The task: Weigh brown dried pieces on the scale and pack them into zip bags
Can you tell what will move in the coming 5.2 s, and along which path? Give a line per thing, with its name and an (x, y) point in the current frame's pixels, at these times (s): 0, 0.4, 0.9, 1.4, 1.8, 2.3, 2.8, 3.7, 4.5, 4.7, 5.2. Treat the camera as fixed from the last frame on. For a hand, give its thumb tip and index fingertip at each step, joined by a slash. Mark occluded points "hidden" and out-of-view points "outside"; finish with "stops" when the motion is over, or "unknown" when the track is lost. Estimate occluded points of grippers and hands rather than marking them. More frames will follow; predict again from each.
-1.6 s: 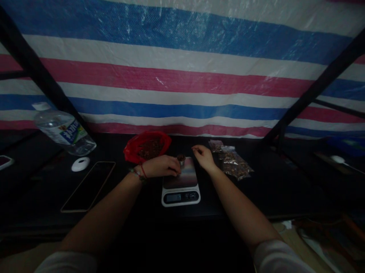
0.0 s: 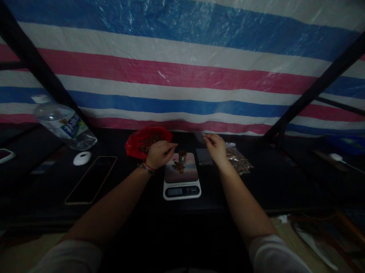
small clear zip bag: (202, 137) (178, 148) (175, 146) (175, 147) (177, 148) (183, 154) (173, 146) (199, 134) stops
left hand: (174, 149)/(177, 147) (184, 159)/(184, 155) (181, 155)/(185, 153) (181, 154)/(182, 155) (182, 155)/(182, 156) (181, 156)/(180, 160) (183, 157)/(182, 160) (159, 150)/(159, 146) (163, 145)/(165, 142) (162, 147)/(165, 142) (160, 145)/(162, 145)
right hand: (204, 139)/(201, 138) (188, 156)/(181, 147) (189, 154)/(186, 147) (184, 157)/(178, 147) (185, 154)/(179, 151) (188, 153)/(186, 154) (186, 156)/(179, 152) (201, 141)/(204, 133) (200, 142)/(201, 135) stops

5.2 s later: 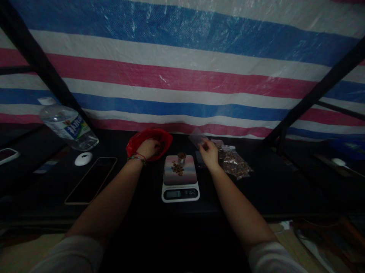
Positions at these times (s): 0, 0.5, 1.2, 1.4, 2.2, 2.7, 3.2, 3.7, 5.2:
left hand: (160, 147)/(162, 147) (157, 145)/(159, 144) (162, 141)/(165, 140) (179, 160)/(184, 160) (185, 172)/(187, 174) (183, 168)/(187, 170) (184, 168)/(187, 169) (183, 169)/(188, 171) (148, 142)/(154, 139)

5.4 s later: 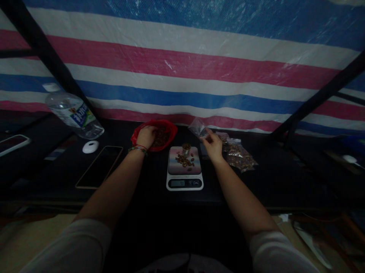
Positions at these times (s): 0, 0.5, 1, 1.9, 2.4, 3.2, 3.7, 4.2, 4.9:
small clear zip bag: (198, 128) (198, 129) (198, 129) (183, 151) (180, 150) (179, 146) (179, 145) (179, 146) (174, 139)
small clear plastic cup: (186, 149) (186, 149) (186, 149) hidden hidden (192, 143) (188, 145) (188, 142) (198, 141)
left hand: (154, 132)/(158, 130) (159, 137)/(160, 135) (159, 138)/(161, 137) (185, 159)/(191, 141) (185, 157)/(186, 142) (184, 152)/(182, 139) (185, 152)/(183, 140) (186, 151)/(184, 141) (181, 144)/(177, 133)
right hand: (201, 137)/(205, 129) (201, 138)/(204, 130) (201, 138)/(203, 130) (182, 156)/(183, 149) (188, 149)/(183, 146) (189, 147)/(189, 136) (187, 148)/(187, 139) (190, 147)/(189, 134) (196, 145)/(197, 136)

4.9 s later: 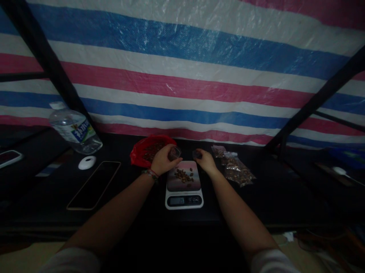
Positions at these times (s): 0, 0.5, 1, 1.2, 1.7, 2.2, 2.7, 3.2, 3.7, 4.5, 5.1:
small clear zip bag: (174, 154) (175, 156) (177, 159) (177, 159) (179, 161) (178, 163) (175, 157) stops
portion of brown dried pieces: (184, 176) (184, 176) (184, 174) (184, 174) (190, 161) (183, 160) hidden hidden hidden hidden hidden
left hand: (181, 159)/(177, 148) (179, 161)/(178, 149) (181, 165)/(181, 153) (183, 166)/(181, 152) (183, 167)/(182, 158) (183, 168)/(182, 160) (181, 163)/(179, 154) (179, 160)/(177, 153) (179, 160)/(177, 152) (180, 162)/(178, 154) (181, 163)/(179, 156)
right hand: (195, 158)/(195, 150) (191, 188)/(185, 167) (188, 176)/(184, 175) (188, 175)/(184, 174) (189, 163)/(186, 160) (182, 162)/(179, 158) (184, 173)/(181, 168) (175, 183)/(173, 173) (180, 177)/(177, 176) (183, 174)/(179, 173) (183, 172)/(181, 173)

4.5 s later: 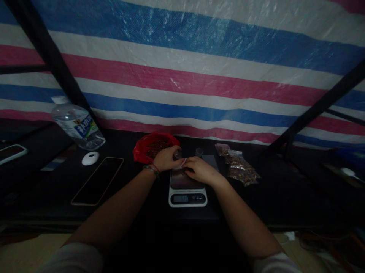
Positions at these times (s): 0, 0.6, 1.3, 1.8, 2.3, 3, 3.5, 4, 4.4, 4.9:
right hand: (186, 172)/(182, 170) (187, 170)/(184, 171) (182, 154)/(177, 150) (190, 151)/(184, 150) (195, 177)/(190, 164) (182, 172)/(180, 172) (187, 180)/(183, 173) (188, 170)/(185, 170) (189, 170)/(186, 171) (189, 158)/(186, 158)

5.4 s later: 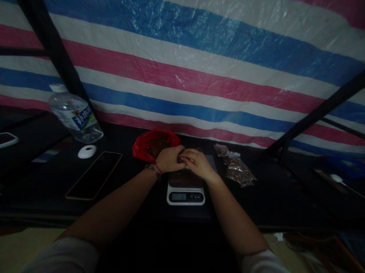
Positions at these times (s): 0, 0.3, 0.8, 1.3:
small clear zip bag: (181, 158) (179, 153) stops
left hand: (186, 162)/(184, 156) (184, 158)/(182, 151) stops
right hand: (184, 159)/(178, 158) (190, 157)/(184, 156) (187, 158)/(184, 159) (188, 163)/(187, 162)

